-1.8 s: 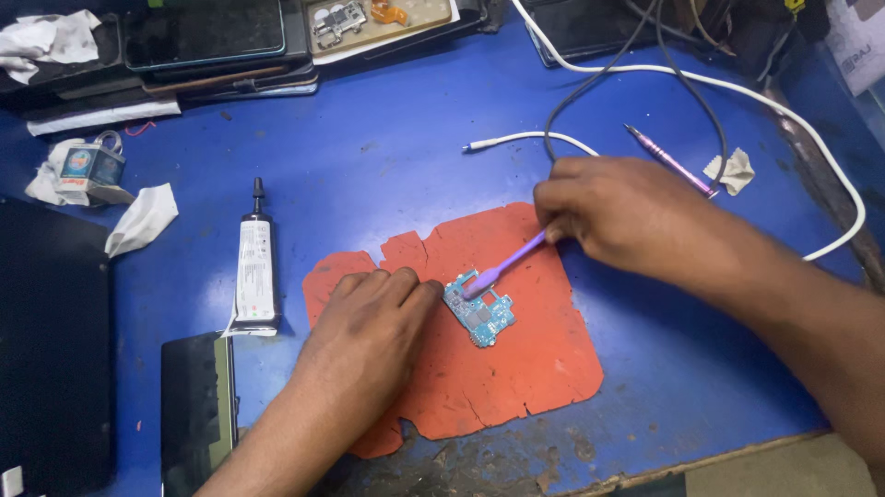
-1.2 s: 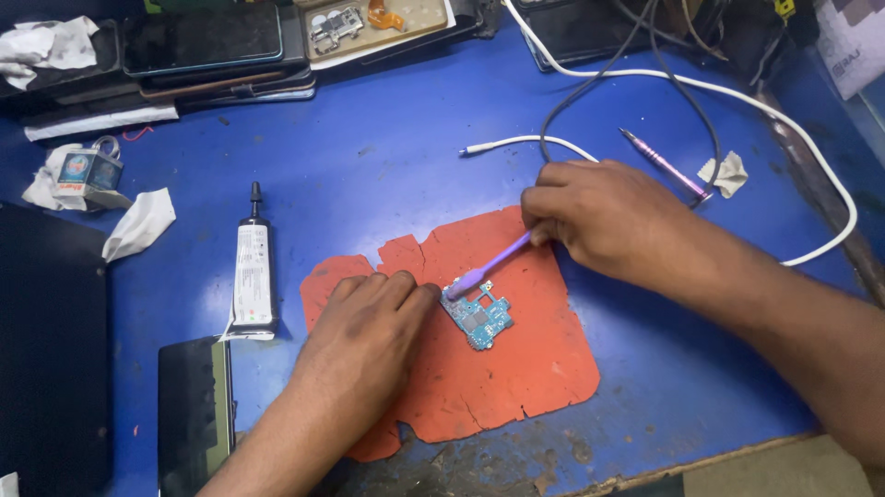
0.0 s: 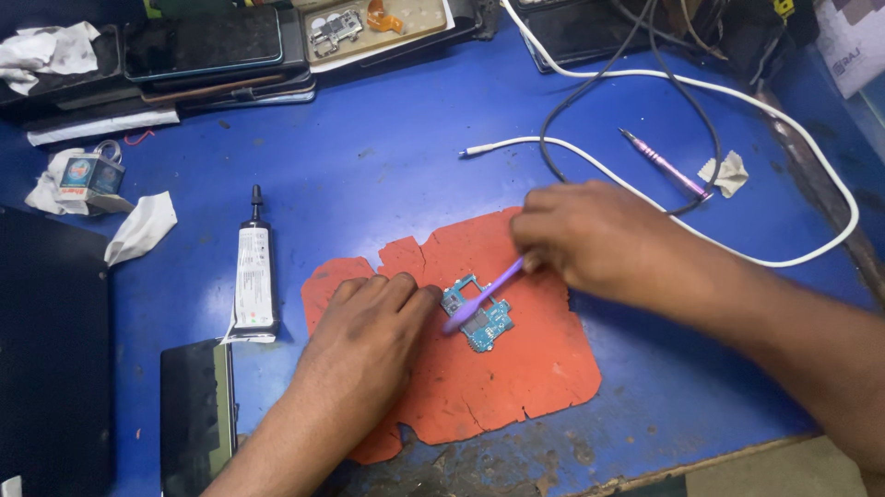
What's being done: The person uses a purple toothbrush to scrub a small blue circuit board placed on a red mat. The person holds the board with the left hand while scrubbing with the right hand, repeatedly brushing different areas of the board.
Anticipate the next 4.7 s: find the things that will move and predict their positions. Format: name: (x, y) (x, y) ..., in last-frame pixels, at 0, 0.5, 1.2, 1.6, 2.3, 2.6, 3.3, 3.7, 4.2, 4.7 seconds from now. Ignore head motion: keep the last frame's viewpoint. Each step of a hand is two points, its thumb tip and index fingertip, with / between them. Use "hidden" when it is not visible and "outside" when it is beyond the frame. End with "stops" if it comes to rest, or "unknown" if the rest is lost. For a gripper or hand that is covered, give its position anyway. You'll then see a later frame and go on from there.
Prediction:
purple toothbrush: (485, 294) (492, 282) (485, 302) (495, 306) (512, 271) (500, 275) (489, 282) (468, 307) (493, 267) (485, 287)
right hand: (533, 259)/(533, 251) (535, 254)/(538, 244) (541, 259)/(542, 256) (543, 266)/(542, 257) (547, 240)/(550, 237) (543, 252)/(544, 245) (532, 257)/(534, 246) (528, 272)/(526, 265) (540, 251)/(534, 243) (542, 264)/(533, 248)

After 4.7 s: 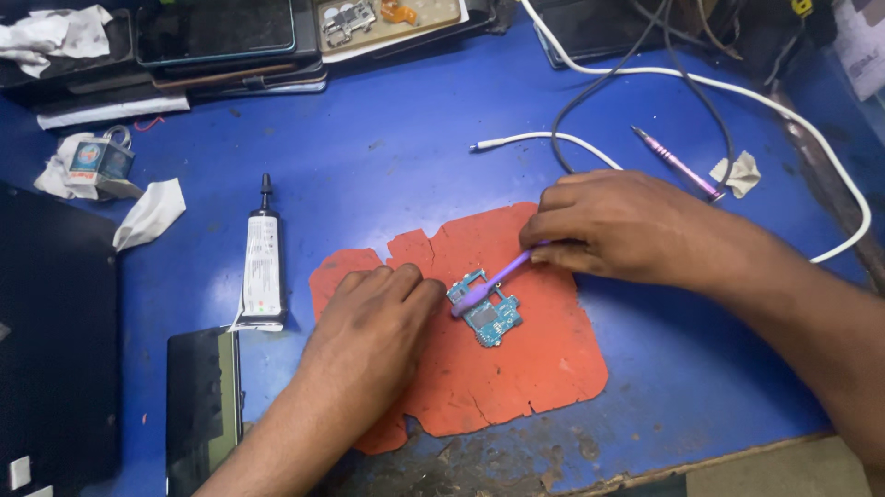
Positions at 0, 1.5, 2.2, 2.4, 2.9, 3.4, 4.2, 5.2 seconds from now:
purple toothbrush: (492, 283) (486, 277) (470, 306) (490, 271) (483, 298) (491, 300) (507, 286) (502, 309)
right hand: (550, 261)/(541, 245) (534, 267)/(529, 251) (524, 280)/(522, 261) (531, 267)/(530, 251) (539, 283)/(541, 265) (546, 280)/(550, 262) (547, 277)/(547, 262) (550, 291)/(548, 275)

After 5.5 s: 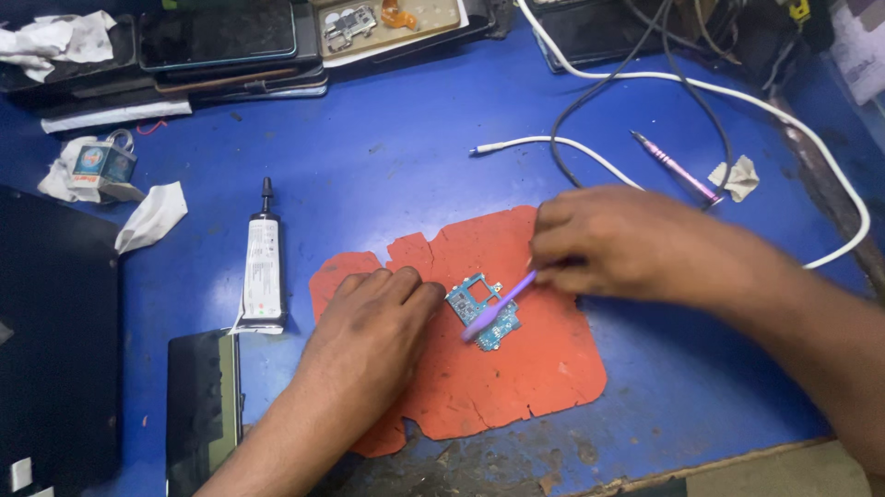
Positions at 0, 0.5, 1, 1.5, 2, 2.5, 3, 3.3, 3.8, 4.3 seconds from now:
purple toothbrush: (501, 305) (500, 272) (473, 299) (481, 283) (487, 280) (470, 302) (491, 268) (491, 268) (487, 283) (477, 289)
right hand: (551, 290)/(552, 274) (538, 269)/(532, 250) (537, 280)/(527, 264) (545, 277)/(527, 260) (547, 271)/(523, 257) (536, 278)/(518, 258) (545, 262)/(527, 246) (550, 260)/(539, 249) (549, 275)/(535, 260) (547, 273)/(530, 257)

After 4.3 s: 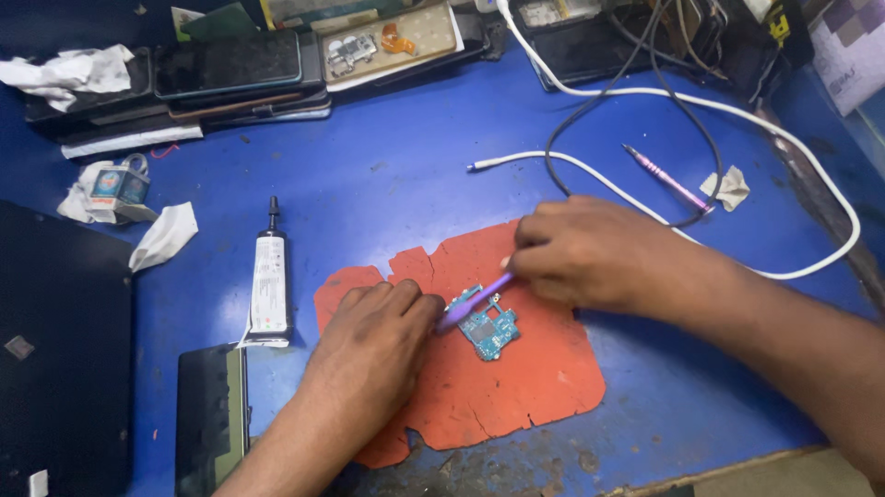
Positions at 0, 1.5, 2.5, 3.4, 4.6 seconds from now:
purple toothbrush: (476, 301) (498, 283) (485, 322) (496, 321) (517, 305)
right hand: (543, 284)/(526, 268) (544, 273)/(531, 261) (560, 299)/(544, 286) (558, 300)/(546, 289) (565, 291)/(546, 278)

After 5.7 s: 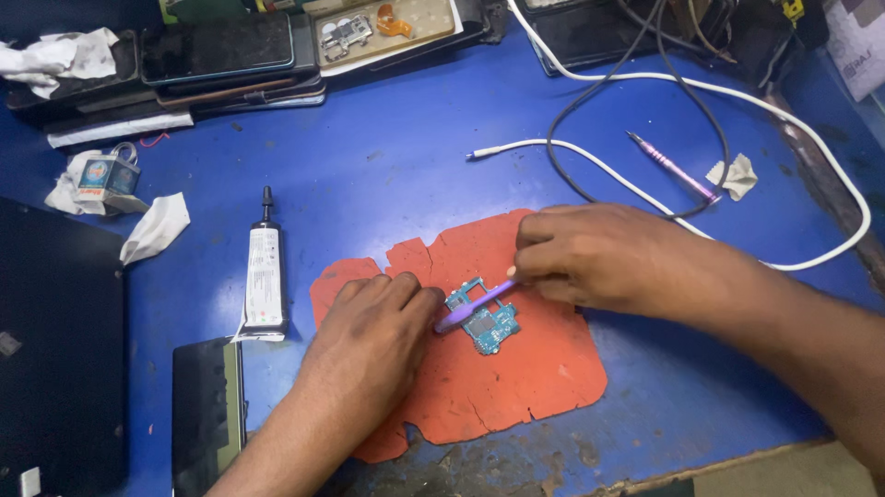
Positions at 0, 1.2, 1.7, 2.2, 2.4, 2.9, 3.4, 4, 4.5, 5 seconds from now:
purple toothbrush: (476, 305) (468, 309) (491, 278) (468, 312) (479, 287) (484, 288) (477, 295) (483, 286) (489, 282) (469, 310)

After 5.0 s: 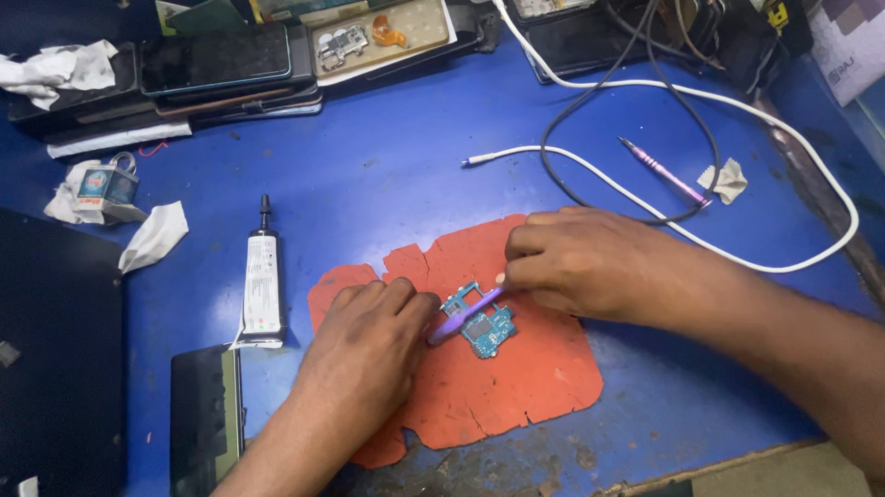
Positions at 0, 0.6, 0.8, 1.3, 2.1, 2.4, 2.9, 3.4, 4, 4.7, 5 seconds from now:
purple toothbrush: (465, 315) (482, 318) (503, 287) (486, 328) (500, 319) (503, 322) (517, 296) (469, 319) (464, 313) (478, 298) (473, 313)
right hand: (542, 290)/(523, 274) (553, 297)/(538, 286) (552, 281)/(533, 270) (563, 305)/(549, 294) (563, 305)/(540, 291) (566, 302)/(540, 291) (571, 286)/(540, 276) (542, 300)/(516, 284) (534, 291)/(519, 275) (544, 286)/(526, 276) (542, 299)/(523, 284)

